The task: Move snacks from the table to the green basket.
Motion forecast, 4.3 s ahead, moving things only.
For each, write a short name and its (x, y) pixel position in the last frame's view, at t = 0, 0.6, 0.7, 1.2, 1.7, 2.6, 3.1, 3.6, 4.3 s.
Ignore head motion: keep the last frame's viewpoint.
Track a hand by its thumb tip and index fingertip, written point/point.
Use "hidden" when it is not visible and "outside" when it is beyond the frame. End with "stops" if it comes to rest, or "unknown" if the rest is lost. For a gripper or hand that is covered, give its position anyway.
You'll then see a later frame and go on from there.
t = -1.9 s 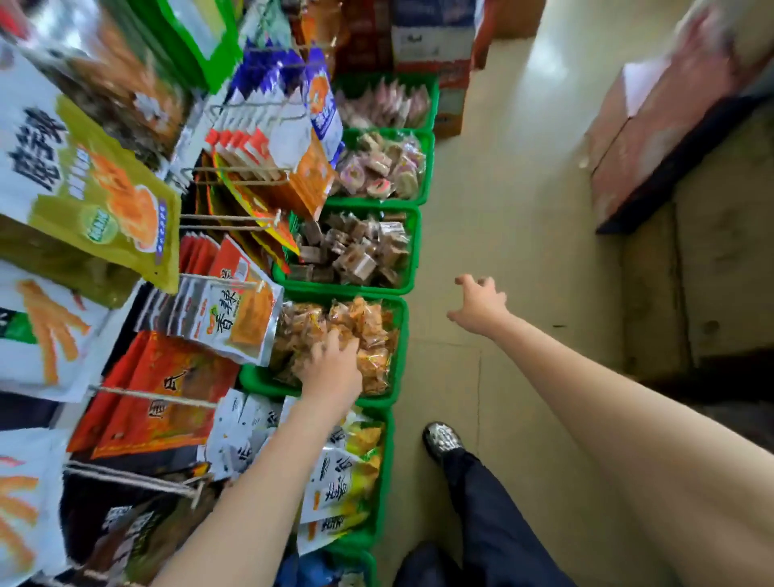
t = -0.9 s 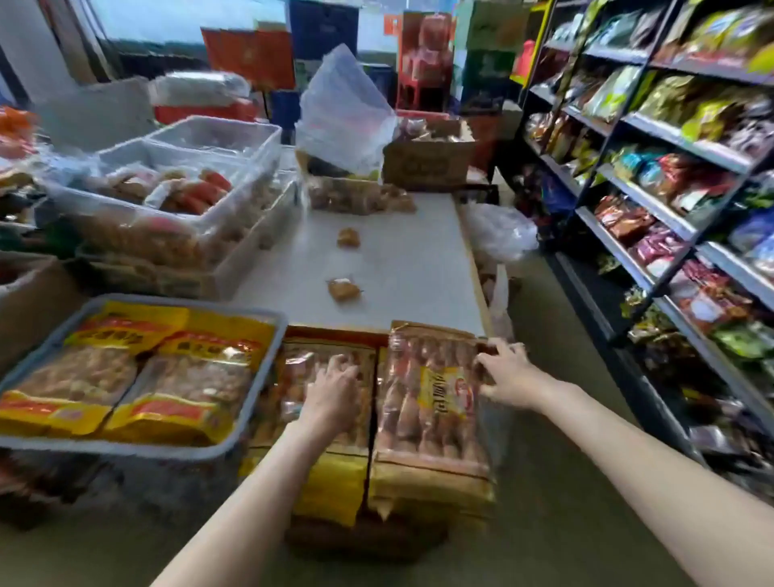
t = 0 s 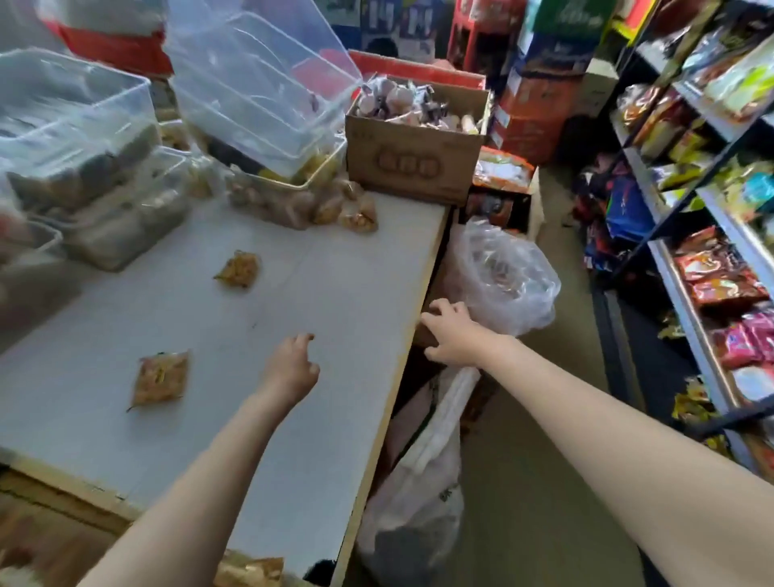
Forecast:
small orange snack packet: (160, 379) (160, 379) (160, 379) (160, 379) (160, 379) (160, 379) (148, 374) (200, 378) (215, 400)
small orange snack packet: (239, 270) (239, 270) (239, 270) (239, 270) (239, 270) (237, 270) (228, 280) (248, 342) (268, 360)
small orange snack packet: (357, 218) (357, 218) (357, 218) (357, 218) (370, 236) (265, 348) (242, 376) (267, 381) (282, 395)
small orange snack packet: (327, 211) (327, 211) (327, 211) (327, 211) (335, 217) (243, 392) (196, 411) hidden hidden
pair of orange snack packets: (357, 197) (357, 197) (357, 197) (357, 197) (370, 207) (286, 276) (280, 288) (309, 321) (333, 354)
left hand: (308, 360)/(307, 331) (351, 276)/(329, 262) (353, 259)/(331, 246) (371, 236)/(335, 212) (372, 235)/(351, 225) (267, 357)/(204, 327) (251, 375)/(174, 357) (261, 389)/(237, 391) (271, 416)/(253, 383)
right hand: (427, 346)/(418, 321) (398, 247)/(384, 225) (388, 229)/(376, 206) (355, 228)/(346, 219) (366, 224)/(348, 200) (261, 278)/(235, 261) (251, 298)/(215, 279) (273, 337)/(240, 335) (303, 364)/(260, 356)

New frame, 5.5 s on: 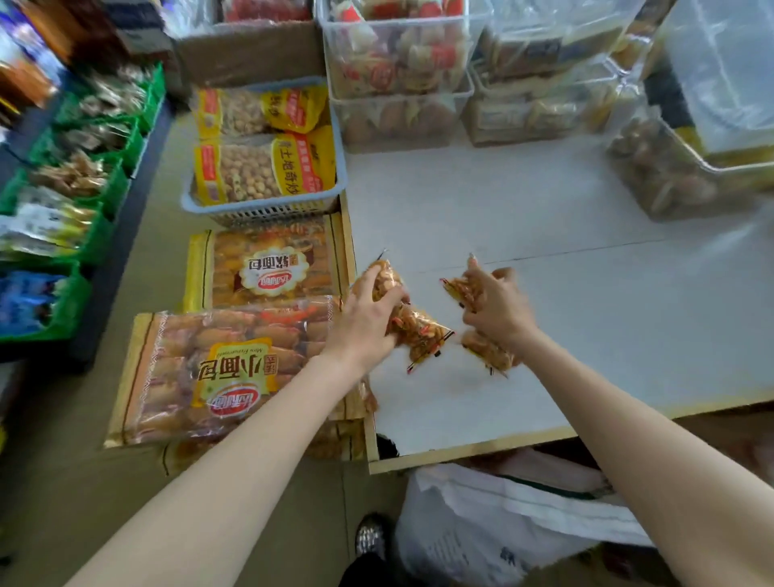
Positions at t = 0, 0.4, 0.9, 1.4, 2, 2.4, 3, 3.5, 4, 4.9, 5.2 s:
small orange snack packet: (385, 281) (188, 223) outside outside (2, 145) (36, 159) hidden hidden hidden hidden hidden
small orange snack packet: (466, 292) (247, 176) outside outside (36, 110) (57, 145) hidden hidden hidden hidden hidden
small orange snack packet: (420, 333) (214, 275) outside outside (12, 138) (50, 161) hidden hidden hidden hidden hidden
pair of orange snack packets: (490, 351) (286, 253) outside outside (48, 120) (69, 159) hidden hidden hidden hidden hidden
left hand: (394, 328)/(405, 292) (186, 286)/(184, 240) outside outside outside/(2, 128) (35, 161)/(46, 152) (69, 181)/(61, 166) (56, 183)/(42, 166) (39, 90)/(45, 87) (96, 217)/(133, 220) (228, 310)/(250, 318)
right hand: (469, 313)/(463, 269) (229, 215)/(208, 140) outside outside (25, 111)/(29, 99) (54, 149)/(60, 138) (96, 165)/(79, 144) (81, 167)/(60, 158) (77, 68)/(88, 64) outside/(50, 335) (157, 431)/(219, 418)

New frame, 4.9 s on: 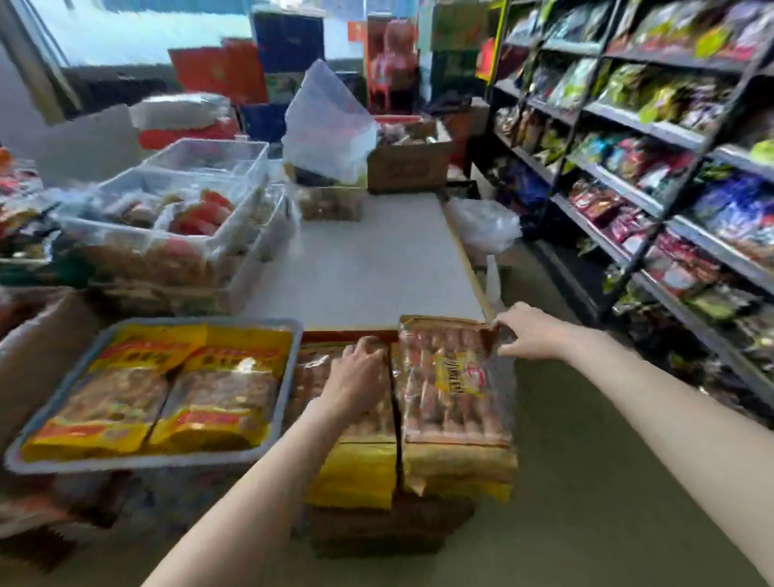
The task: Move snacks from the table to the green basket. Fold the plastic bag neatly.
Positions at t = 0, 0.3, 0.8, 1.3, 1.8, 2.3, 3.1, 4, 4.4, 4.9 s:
large clear plastic bag: (484, 224) (484, 224) (484, 224) (484, 224) (484, 224) (509, 205) (553, 170) (543, 173) (546, 161) (539, 150)
left hand: (380, 372)/(384, 354) (437, 335)/(438, 332) (498, 274)/(495, 274) (525, 230)/(521, 227) (509, 235)/(514, 226) (531, 175)/(531, 163) (524, 123)/(512, 117) (563, 117)/(550, 115) (565, 94)/(563, 96) (550, 81)/(550, 79)
right hand: (496, 350)/(496, 335) (518, 337)/(506, 320) (600, 246)/(588, 240) (607, 222)/(595, 220) (569, 204)/(562, 205) (559, 189)/(554, 188) (583, 115)/(579, 113) (563, 105)/(562, 105) (568, 133)/(558, 132) (568, 119)/(563, 122)

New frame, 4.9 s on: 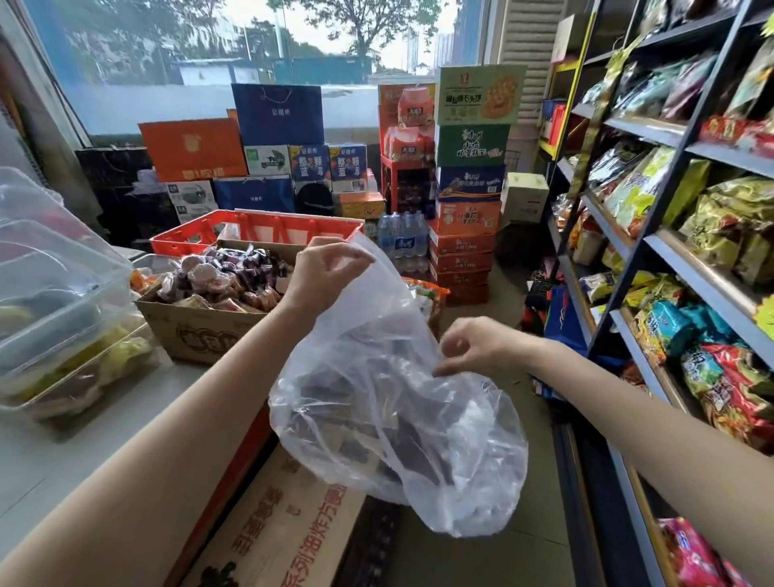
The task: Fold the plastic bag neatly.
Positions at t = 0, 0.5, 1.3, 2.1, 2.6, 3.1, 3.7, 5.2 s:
large clear plastic bag: (397, 399) (399, 402) (443, 423) (365, 390) (363, 415) (366, 414) (385, 422) (391, 388)
left hand: (373, 260)/(372, 253) (294, 254)/(287, 244) (372, 287)/(373, 284) (295, 345)/(285, 344) (410, 259)/(406, 258) (350, 256)/(347, 255) (349, 250)/(355, 255) (351, 329)/(344, 328)
right hand: (429, 372)/(434, 362) (470, 356)/(484, 352) (443, 335)/(482, 342) (446, 244)/(441, 241) (430, 240)/(429, 237) (432, 290)/(437, 287) (436, 330)/(438, 330) (442, 261)/(445, 237)

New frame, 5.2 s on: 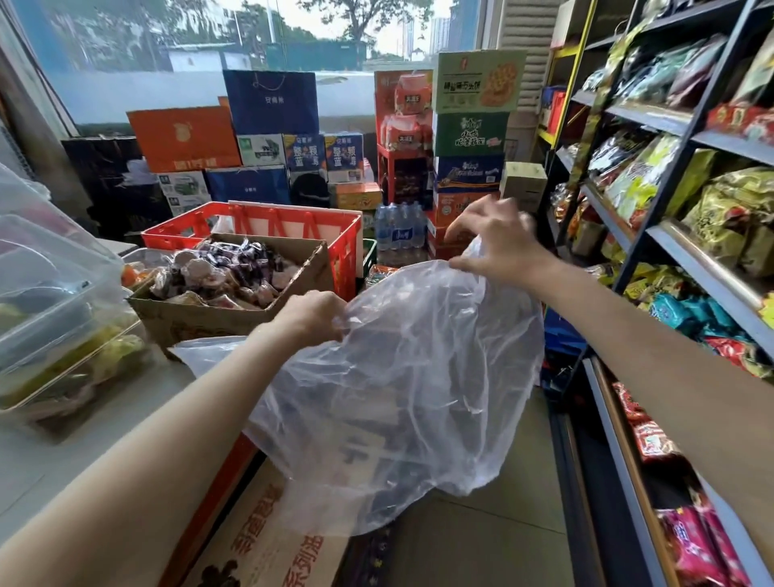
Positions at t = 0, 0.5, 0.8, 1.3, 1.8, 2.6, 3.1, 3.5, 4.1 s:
large clear plastic bag: (393, 387) (392, 375) (393, 390) (412, 405) (385, 416) (372, 446) (365, 386) (396, 444) (219, 473)
left hand: (352, 329)/(345, 328) (316, 351)/(312, 348) (403, 288)/(392, 251) (389, 312)/(385, 312) (394, 310)/(393, 295) (387, 351)/(381, 341) (265, 283)/(254, 261) (230, 329)/(234, 335) outside
right hand: (447, 259)/(450, 233) (483, 199)/(489, 207) (421, 228)/(416, 226) (463, 251)/(450, 247) (428, 236)/(432, 234) (394, 333)/(391, 313) (382, 271)/(393, 264) (395, 359)/(389, 349) (269, 242)/(273, 236)

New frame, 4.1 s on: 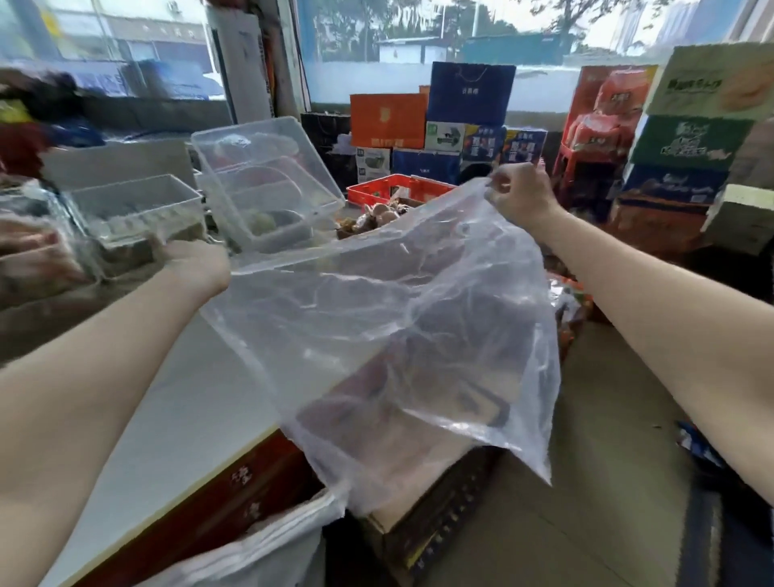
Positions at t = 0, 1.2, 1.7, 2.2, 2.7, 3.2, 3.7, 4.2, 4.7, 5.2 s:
large clear plastic bag: (405, 339) (300, 333) (244, 316) (227, 327) (243, 338) (310, 309) (666, 329) (717, 426) (596, 402) (574, 426)
left hand: (219, 277)/(199, 261) (169, 269)/(173, 265) (145, 247)/(87, 199) (266, 307)/(270, 285) (247, 244)/(236, 238) (270, 197)/(262, 208) (589, 284)/(588, 286) (509, 253)/(482, 259) (388, 269)/(384, 290) (519, 358)/(515, 339)
right hand: (489, 187)/(489, 185) (315, 270)/(319, 265) (305, 248)/(293, 252) (222, 241)/(216, 242) (260, 262)/(273, 265) (454, 182)/(456, 188) outside (750, 437)/(738, 440) (739, 338)/(728, 349) (604, 351)/(618, 371)

